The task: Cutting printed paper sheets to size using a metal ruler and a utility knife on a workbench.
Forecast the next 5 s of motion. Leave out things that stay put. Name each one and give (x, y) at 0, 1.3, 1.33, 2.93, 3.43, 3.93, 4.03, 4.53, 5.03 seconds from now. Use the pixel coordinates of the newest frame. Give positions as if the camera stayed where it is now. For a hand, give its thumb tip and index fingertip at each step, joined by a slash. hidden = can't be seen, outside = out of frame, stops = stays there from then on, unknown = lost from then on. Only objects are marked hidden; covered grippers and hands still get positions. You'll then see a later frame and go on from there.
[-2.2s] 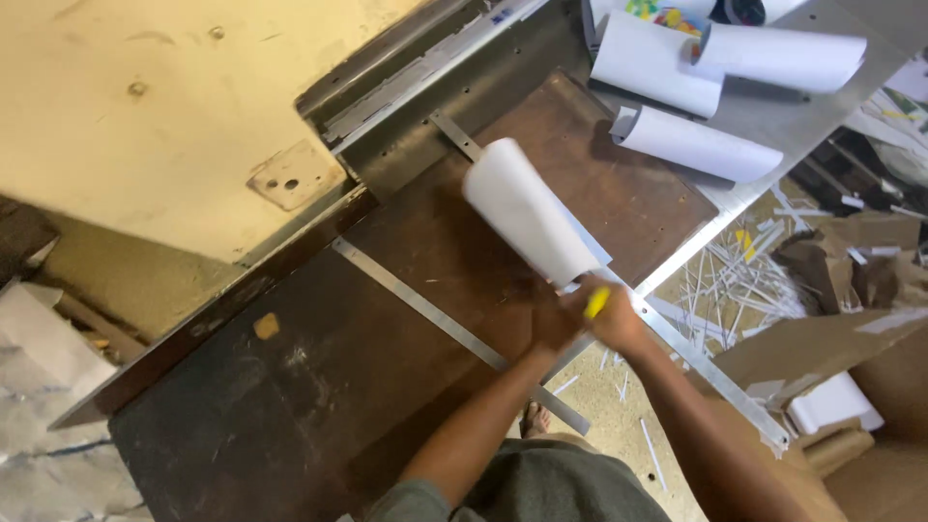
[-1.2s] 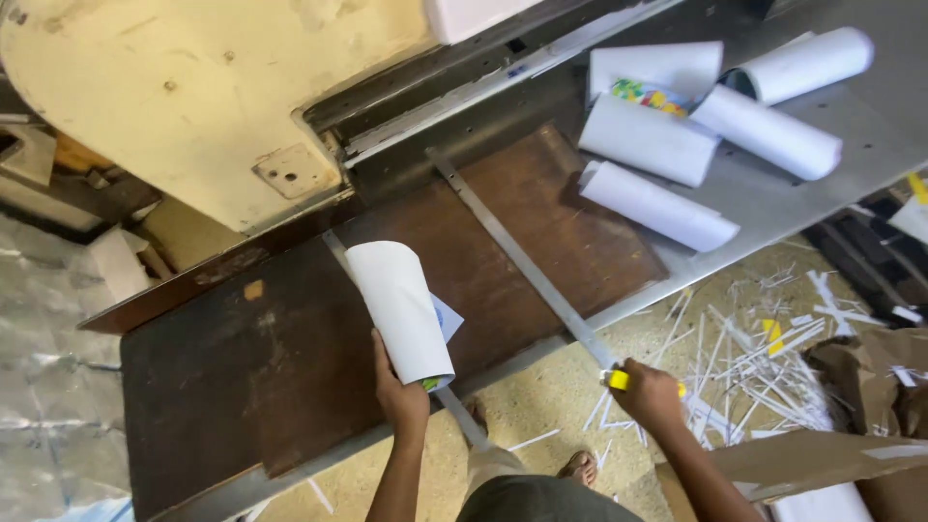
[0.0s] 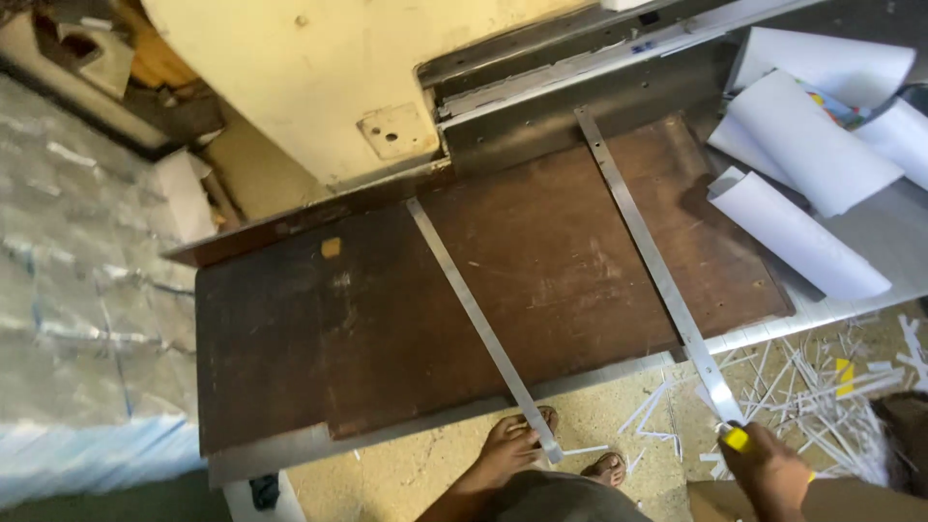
long steel ruler: (657, 270) (738, 290) stops
short steel ruler: (483, 329) (659, 267) stops
yellow utility knife: (735, 438) (732, 338) (725, 330) hidden hidden (711, 287) stops
curled juice advert sheet: hidden hidden hidden hidden outside outside outside (587, 431) (518, 362)
left hand: (540, 432)/(532, 425) (640, 436)/(643, 445) (632, 444)/(636, 454) unknown
right hand: (727, 427)/(746, 441) (741, 359)/(742, 343) (733, 348)/(732, 335) (684, 502)/(682, 500) outside outside outside outside (594, 469)/(570, 454)

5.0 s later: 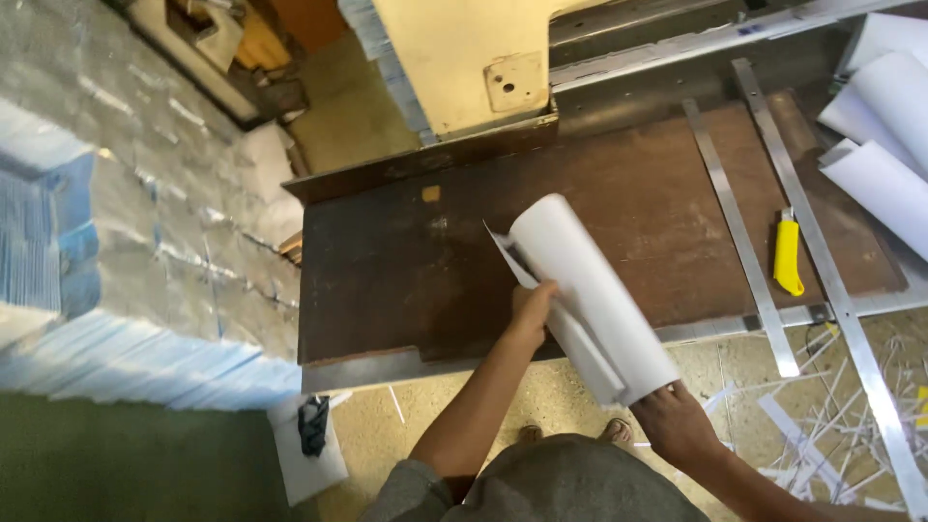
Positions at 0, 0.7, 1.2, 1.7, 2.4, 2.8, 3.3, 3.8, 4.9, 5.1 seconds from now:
long steel ruler: (829, 276) (829, 276) (829, 276) (829, 276) (829, 276) (829, 276) (818, 238) (686, 256) (689, 274) (689, 274)
curled juice advert sheet: (584, 302) (576, 275) (515, 262) (491, 243) (498, 256) (565, 240) (590, 241) (590, 236) (569, 247) (571, 246)
left hand: (557, 286)/(555, 287) (468, 345)/(471, 340) (398, 318)/(403, 315) (352, 292)/(358, 290) (451, 268)/(459, 230) (677, 258)/(678, 203) (691, 242)/(684, 198) (678, 237)/(677, 189) (568, 239)/(555, 194) (551, 238)/(556, 198)
right hand: (649, 413)/(627, 396) (792, 270)/(721, 256) (652, 275)/(674, 214) (642, 248)/(684, 229) (693, 292)/(697, 305) (766, 298)/(795, 298) (866, 393)/(896, 423) (732, 413)/(753, 424) (759, 257)/(806, 231) (765, 255)/(798, 248)

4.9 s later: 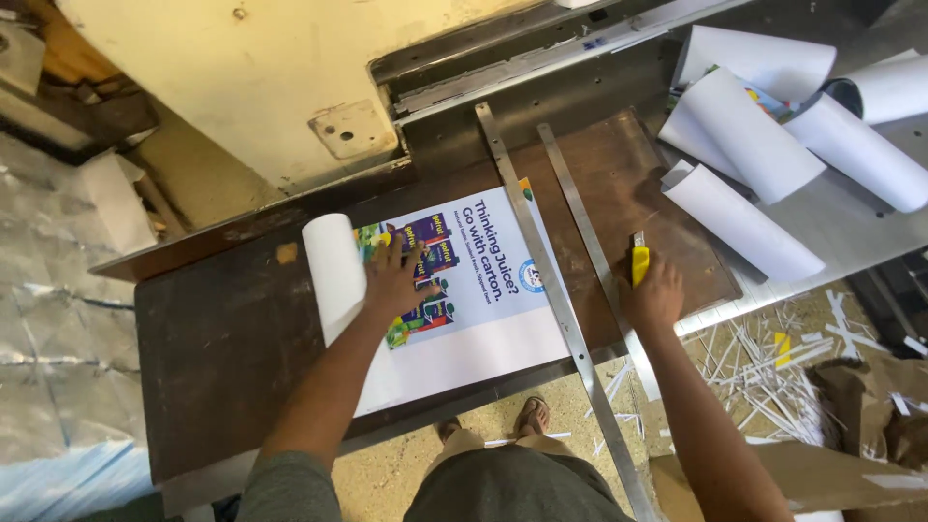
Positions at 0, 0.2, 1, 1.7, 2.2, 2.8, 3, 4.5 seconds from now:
short steel ruler: (597, 258) (597, 258) (603, 240) (359, 316) (374, 323) (368, 329) stops
yellow utility knife: (639, 262) (644, 263) (668, 370) (406, 450) (429, 441) (414, 438) stops
curled juice advert sheet: (442, 297) (442, 298) (427, 300) (395, 303) (402, 300) stops
left hand: (440, 288)/(419, 242) (423, 290)/(418, 250) (373, 311)/(349, 249) (338, 323)/(335, 279) (362, 315)/(345, 248) (370, 314)/(346, 241) stops
right hand: (618, 283)/(653, 256) (626, 274)/(652, 264) (630, 364)/(676, 346) (380, 441)/(398, 426) (396, 433)/(403, 438) (386, 426)/(387, 439) stops

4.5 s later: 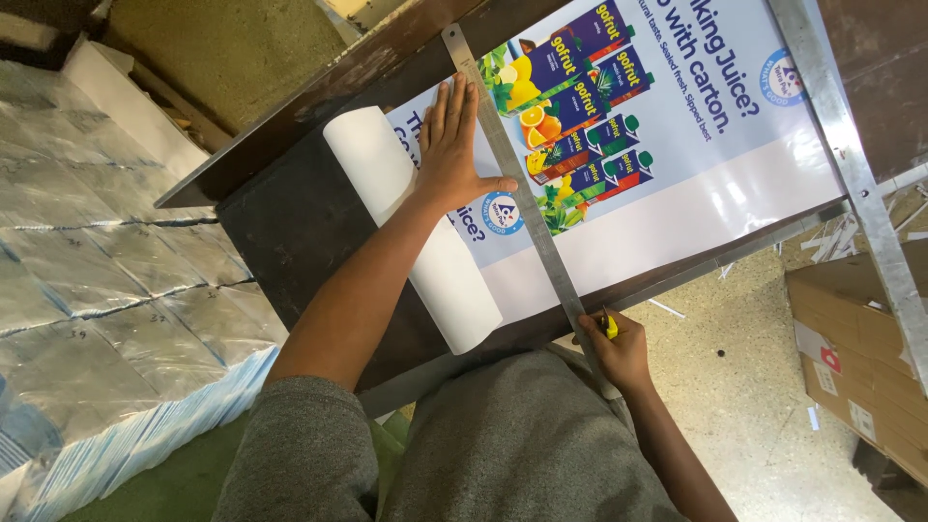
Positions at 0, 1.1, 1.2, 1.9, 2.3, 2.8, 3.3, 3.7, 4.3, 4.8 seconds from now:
short steel ruler: (528, 207) (528, 210) (528, 209) (527, 206) (526, 207) (528, 210) (528, 208) (526, 209) (537, 219) (544, 223)
yellow utility knife: (609, 325) (608, 326) (607, 326) (607, 326) (607, 326) (609, 326) (609, 326) (608, 326) (690, 294) (531, 68)
left hand: (522, 185)/(471, 87) (516, 188)/(471, 89) (516, 189)/(471, 88) (522, 184)/(471, 86) (522, 184)/(471, 87) (522, 184)/(471, 87) (522, 185)/(470, 86) (521, 181)/(473, 86) (530, 206)/(485, 113) (536, 212)/(491, 106)
right hand: (582, 318)/(581, 333) (576, 319)/(580, 330) (576, 319)/(580, 329) (581, 316)/(579, 335) (581, 316)/(580, 336) (583, 316)/(580, 338) (581, 317)/(581, 337) (582, 316)/(581, 337) (654, 278)/(669, 303) (540, 89)/(536, 61)

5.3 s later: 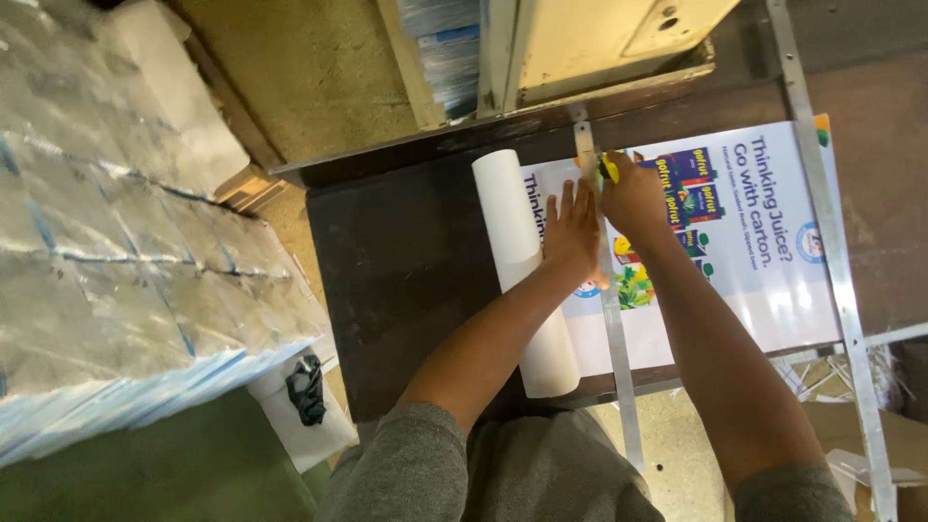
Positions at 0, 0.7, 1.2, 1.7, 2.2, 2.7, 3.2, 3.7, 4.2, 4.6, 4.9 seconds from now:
short steel ruler: (610, 297) (610, 294) (609, 298) (676, 281) (732, 304) (661, 403) (658, 432) (592, 320) (577, 279) (573, 270) (572, 278)
yellow utility knife: (609, 170) (637, 321) (667, 403) (677, 414) (709, 457) (711, 511) outside (625, 445) (609, 408) (608, 400) (619, 397)
curled juice advert sheet: (660, 254) (543, 269) (541, 270) (513, 287) (483, 287) (526, 296) (554, 282) (550, 281) (553, 270) (544, 267) (542, 262)
left hand: (606, 287)/(592, 193) (605, 283)/(592, 190) (604, 285)/(590, 188) (436, 347)/(465, 305) (521, 340)/(535, 319) (551, 346)/(576, 322) (574, 329)/(581, 332) (580, 374)/(577, 351) (573, 276)/(560, 220) (570, 253)/(559, 184) (573, 251)/(562, 191)
right hand: (610, 180)/(607, 158) (636, 334)/(633, 310) (658, 423)/(673, 402) (672, 404)/(684, 404) (695, 457)/(714, 433) outside/(714, 509) outside (618, 443)/(628, 420) (593, 405)/(619, 399) (588, 397)/(601, 418) (599, 392)/(602, 404)

